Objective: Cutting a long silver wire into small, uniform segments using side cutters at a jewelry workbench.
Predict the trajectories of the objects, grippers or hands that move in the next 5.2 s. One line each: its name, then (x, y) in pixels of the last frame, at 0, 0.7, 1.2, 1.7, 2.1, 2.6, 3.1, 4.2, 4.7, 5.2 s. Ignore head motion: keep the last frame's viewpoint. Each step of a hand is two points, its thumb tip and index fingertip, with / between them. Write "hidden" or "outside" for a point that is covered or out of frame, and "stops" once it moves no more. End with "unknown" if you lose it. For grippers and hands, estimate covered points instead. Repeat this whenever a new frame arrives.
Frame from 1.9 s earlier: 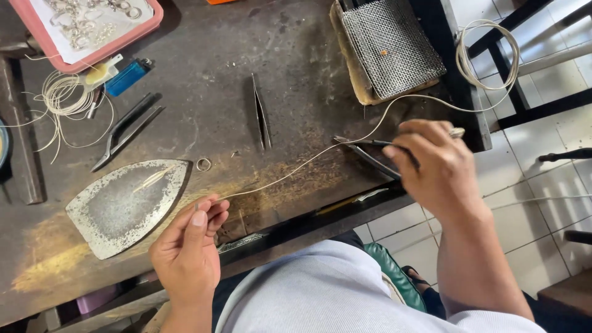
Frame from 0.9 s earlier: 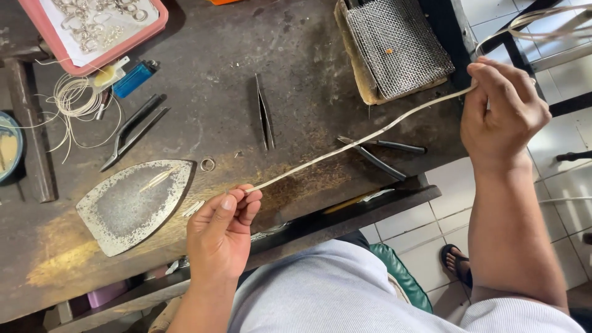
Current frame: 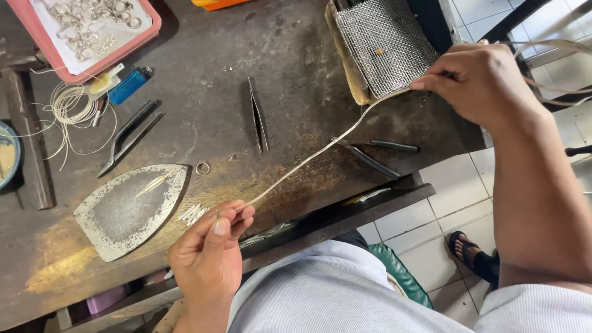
long silver wire: (347, 132) (325, 151) (330, 212) (292, 205) (283, 210) (283, 213) (344, 189) (280, 131) (266, 114) (274, 135)
left hand: (226, 224)/(234, 213) (203, 209)/(210, 201) (208, 201)/(218, 197) (190, 224)/(199, 217) (193, 242)/(203, 229) (189, 246)/(195, 232) (181, 234)/(189, 227) (32, 262)/(44, 255) outside (78, 262)/(69, 276)
right hand: (415, 83)/(428, 77) (389, 114)/(369, 115) (428, 202)/(420, 228) (351, 206)/(344, 196) (338, 204)/(336, 203) (339, 202)/(346, 213) (476, 148)/(463, 147) (517, 12)/outside outside (416, 37)/(416, 29)

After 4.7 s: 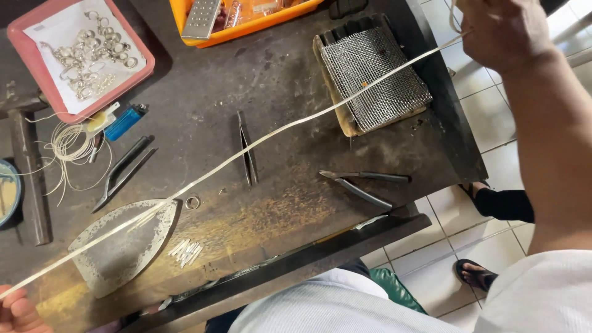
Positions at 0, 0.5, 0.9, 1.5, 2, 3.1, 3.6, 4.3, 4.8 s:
long silver wire: (259, 142) (271, 158) (295, 143) (295, 146) (308, 167) (292, 204) (254, 235) (257, 211) (269, 214)
left hand: (1, 306)/(0, 292) (79, 287)/(70, 301) (136, 253)/(144, 248) (115, 249)/(125, 243) (109, 261)/(119, 256) (126, 275)/(135, 270) (144, 273)/(154, 266) (157, 280)/(167, 270) (173, 290)/(186, 290)
right hand: (480, 12)/(466, 4) (413, 57)/(413, 49) (419, 70)/(420, 66) (425, 111)/(426, 111) (410, 98)/(411, 101) (467, 244)/(435, 236) (260, 233)/(271, 232) (200, 247)/(200, 241) (215, 255)/(218, 255)

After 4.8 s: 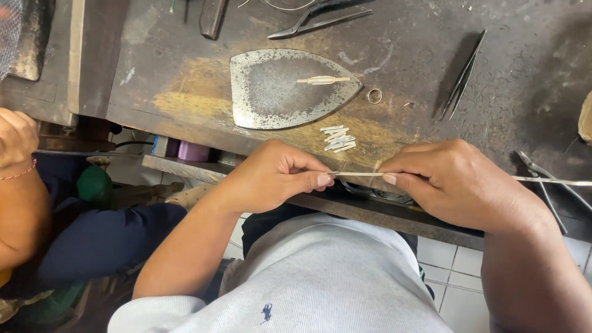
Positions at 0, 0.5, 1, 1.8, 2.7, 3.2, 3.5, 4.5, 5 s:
long silver wire: (518, 179) (518, 184) (506, 183) (492, 181) (493, 180) (497, 178) (494, 178) (520, 184) (527, 199)
black-handled side cutters: (548, 185) (548, 185) (548, 185) (548, 185) (548, 185) (548, 185) (548, 185) (509, 217) (394, 228)
left hand: (330, 179)/(331, 186) (348, 190)/(345, 197) (351, 193)/(342, 200) (332, 179)/(348, 182) (349, 178)/(347, 183) (348, 178)/(345, 184) (357, 184)/(355, 185) (364, 175)/(364, 182) (379, 191)/(374, 200)
right hand: (394, 176)/(381, 175) (384, 181)/(376, 188) (372, 180)/(365, 187) (373, 174)/(367, 180) (369, 175)/(366, 180) (371, 177)/(370, 182) (371, 177)/(368, 185) (509, 237)/(514, 224) (379, 227)/(388, 253)

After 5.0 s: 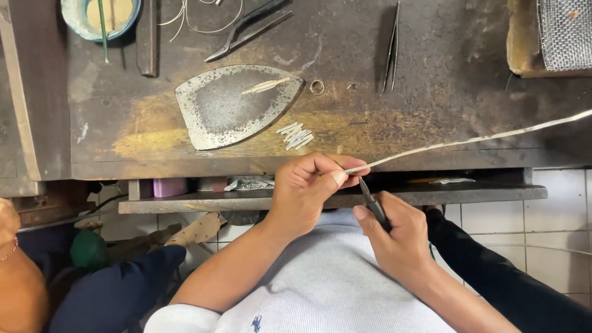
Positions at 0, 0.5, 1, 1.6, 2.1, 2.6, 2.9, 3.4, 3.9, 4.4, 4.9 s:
long silver wire: (472, 141) (481, 148) (483, 151) (476, 136) (373, 154) (382, 141) (375, 143) (465, 131) (447, 140) (458, 136) (467, 137)
black-handled side cutters: (374, 204) (368, 207) (369, 211) (376, 205) (405, 140) (399, 129) (389, 125) (362, 139) (332, 143) stops
short silver wire segment: hidden hidden hidden hidden (342, 165) (310, 144) (291, 132) stops
left hand: (343, 173)/(341, 183) (348, 181)/(350, 192) (351, 186)/(349, 197) (344, 172)/(338, 184) (335, 168)/(330, 177) (286, 128)/(288, 122) (287, 144)/(290, 136) (320, 172)/(319, 177) (315, 169)/(301, 184) (320, 171)/(319, 178) (319, 172)/(319, 182)
right hand: (358, 207)/(374, 230) (355, 211)/(353, 219) (358, 213)/(357, 216) (365, 210)/(382, 229) (429, 146)/(407, 145) (405, 134)/(403, 130) (389, 140)/(409, 141) (366, 155)/(385, 155) (341, 158)/(359, 157) (351, 158)/(371, 158) (346, 158)/(361, 155)

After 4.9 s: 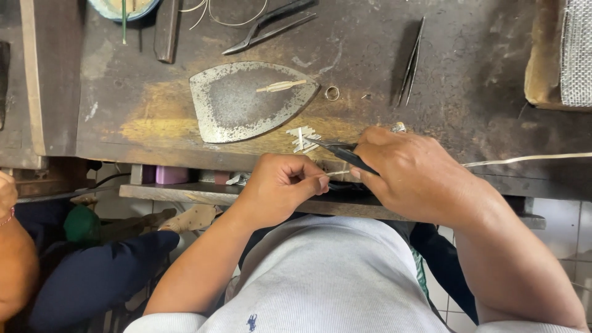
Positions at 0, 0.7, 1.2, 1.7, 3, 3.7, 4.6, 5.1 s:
long silver wire: (476, 164) (450, 164) (449, 167) (450, 165) (452, 163) (454, 166) (470, 179) (467, 184)
black-handled side cutters: (344, 154) (331, 157) (332, 153) (332, 152) (329, 153) (330, 158) (363, 219) (355, 220)
left hand: (325, 179)/(323, 189) (303, 181)/(319, 176) (311, 179)/(322, 180) (324, 179)/(318, 181) (305, 180)/(317, 177) (328, 177)/(326, 184) (336, 183)/(334, 193) (337, 190)/(335, 201)
right hand: (354, 169)/(369, 168) (334, 171)/(350, 175) (336, 170)/(357, 171) (337, 170)/(360, 172) (333, 169)/(348, 171) (335, 171)/(356, 174) (346, 221)/(366, 247) (341, 224)/(355, 248)

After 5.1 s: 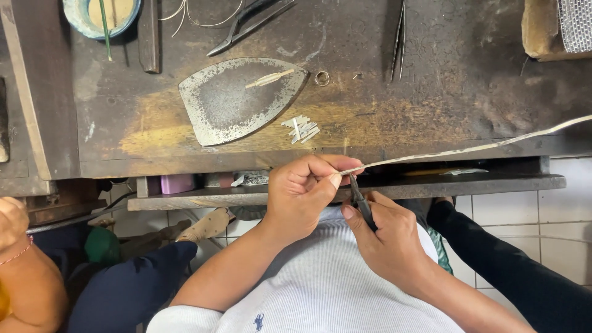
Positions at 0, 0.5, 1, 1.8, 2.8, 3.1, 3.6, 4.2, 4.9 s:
long silver wire: (470, 149) (469, 154) (470, 156) (440, 134) (377, 136) (373, 137) (480, 122) (448, 123) (446, 126)
black-handled side cutters: (362, 203) (361, 204) (361, 206) (461, 192) (390, 120) (382, 122) (370, 134) (324, 137) (324, 136)
short silver wire segment: hidden hidden hidden (335, 166) (294, 120) stops
left hand: (337, 175)/(337, 185) (339, 178)/(337, 189) (338, 182)/(334, 193) (330, 167)/(324, 178) (288, 128)/(293, 117) (317, 161)/(320, 160) (328, 162)/(328, 168) (328, 163)/(323, 168) (310, 163)/(321, 161)
right hand: (348, 209)/(365, 232) (349, 209)/(360, 228) (349, 208)/(364, 230) (433, 195)/(440, 167) (395, 135)/(401, 127) (387, 139)/(397, 133) (377, 150)/(386, 144) (332, 150)/(344, 156) (335, 151)/(355, 152)

